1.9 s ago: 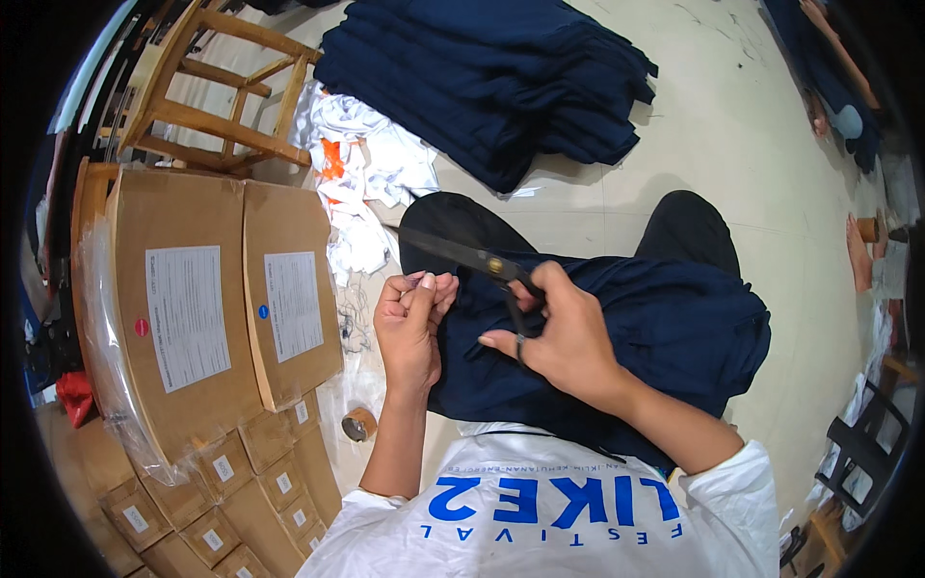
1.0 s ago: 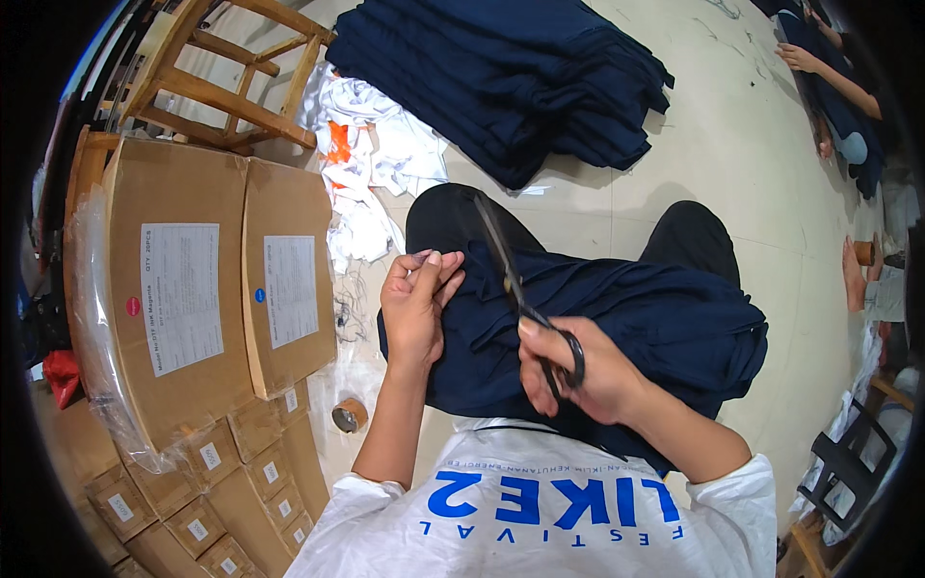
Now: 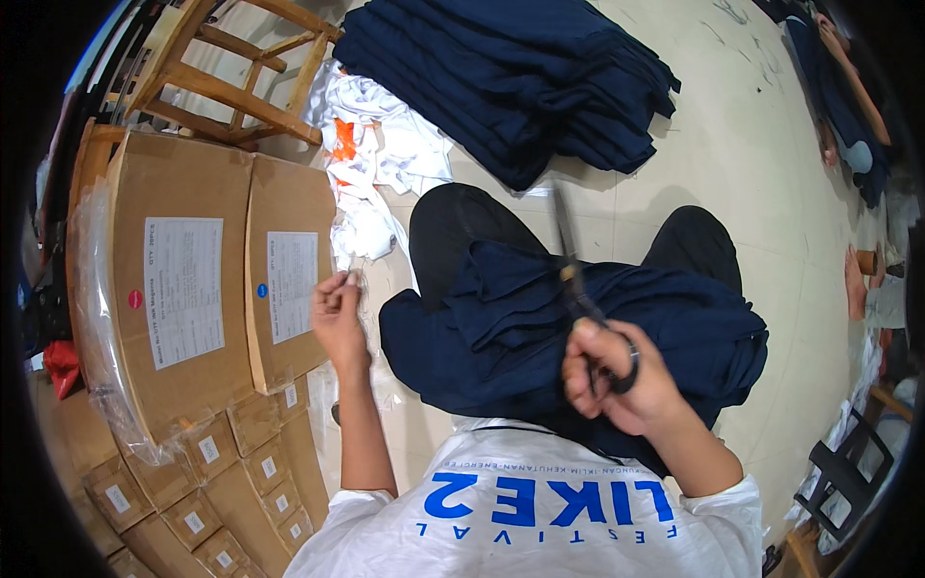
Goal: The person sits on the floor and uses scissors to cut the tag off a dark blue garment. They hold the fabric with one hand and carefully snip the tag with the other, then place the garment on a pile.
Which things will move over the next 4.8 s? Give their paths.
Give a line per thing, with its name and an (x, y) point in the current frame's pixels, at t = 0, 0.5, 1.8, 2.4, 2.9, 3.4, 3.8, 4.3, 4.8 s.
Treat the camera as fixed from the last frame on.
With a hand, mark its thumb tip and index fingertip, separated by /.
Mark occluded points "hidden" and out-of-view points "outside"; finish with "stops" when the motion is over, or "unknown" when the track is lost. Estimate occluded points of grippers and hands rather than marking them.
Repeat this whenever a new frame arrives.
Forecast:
black scissors: (572, 277) (718, 230) (762, 277) hidden hidden hidden hidden hidden hidden
navy T-shirt bundle: (556, 335) (580, 342) (588, 345) (593, 345) (615, 356) (613, 329) (610, 340) (611, 348) (695, 381)
left hand: (353, 280)/(344, 274) (467, 274)/(456, 258) (475, 312)/(469, 296) (424, 260)/(423, 252) (463, 375)/(468, 349) (484, 208)/(477, 201) (424, 375)/(413, 372) (426, 366)/(414, 336) (293, 338)/(313, 286)
right hand: (585, 320)/(576, 355) (691, 269)/(694, 282) (752, 300)/(757, 307) (731, 321)/(731, 320) (724, 318)/(724, 314) (722, 319)/(719, 315) (720, 400)/(717, 401) (674, 417)/(690, 399) (811, 406)/(804, 372)

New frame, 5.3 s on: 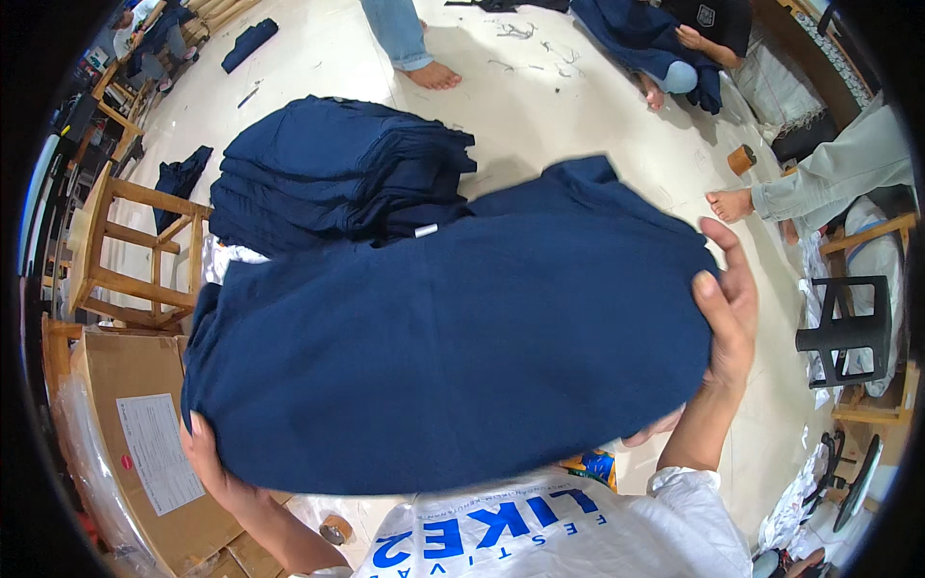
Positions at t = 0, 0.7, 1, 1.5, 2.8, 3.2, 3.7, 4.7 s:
navy T-shirt bundle: (455, 347) (468, 373) (475, 370) (471, 369) (344, 45) (349, 51) stops
navy T-shirt bundle: (340, 162) (340, 162) (340, 162) (340, 162) (340, 162) (340, 162) (340, 162) (410, 206)
left hand: (191, 419)/(202, 388) (378, 337)/(364, 304) (369, 317)/(353, 292) (382, 451)/(360, 448) (193, 80)/(198, 91) (255, 147)/(248, 144) (364, 206)/(349, 191) (331, 257)/(315, 221)
right hand: (692, 276)/(699, 226) (547, 318)/(545, 265) (552, 280)/(558, 249) (594, 403)/(612, 391) outside (447, 97)/(442, 103) (497, 224)/(494, 225) (368, 207)/(360, 208)

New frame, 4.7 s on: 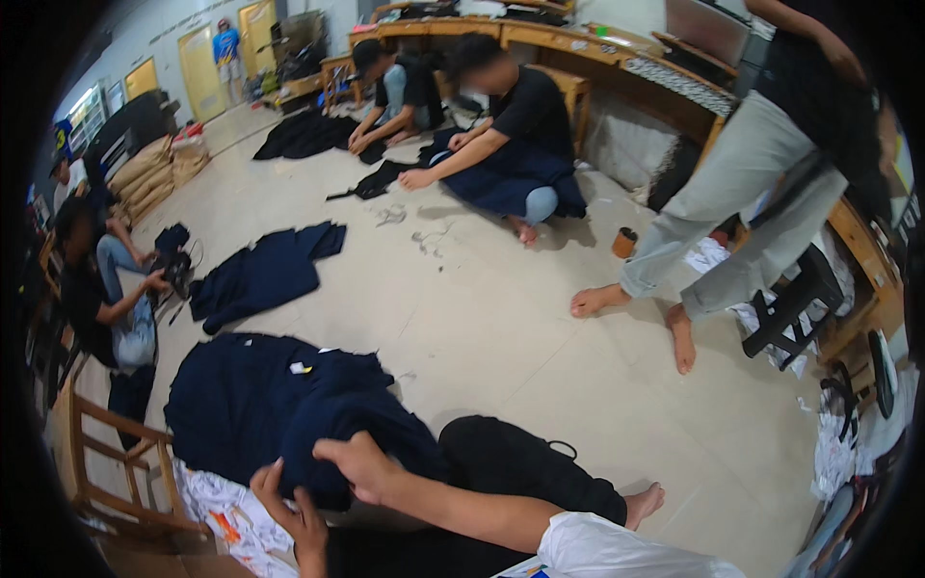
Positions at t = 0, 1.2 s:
navy T-shirt bundle: (347, 426) (492, 490)
left hand: (298, 490)/(275, 464) outside
right hand: (313, 449)/(306, 450) (573, 546)/(575, 529)

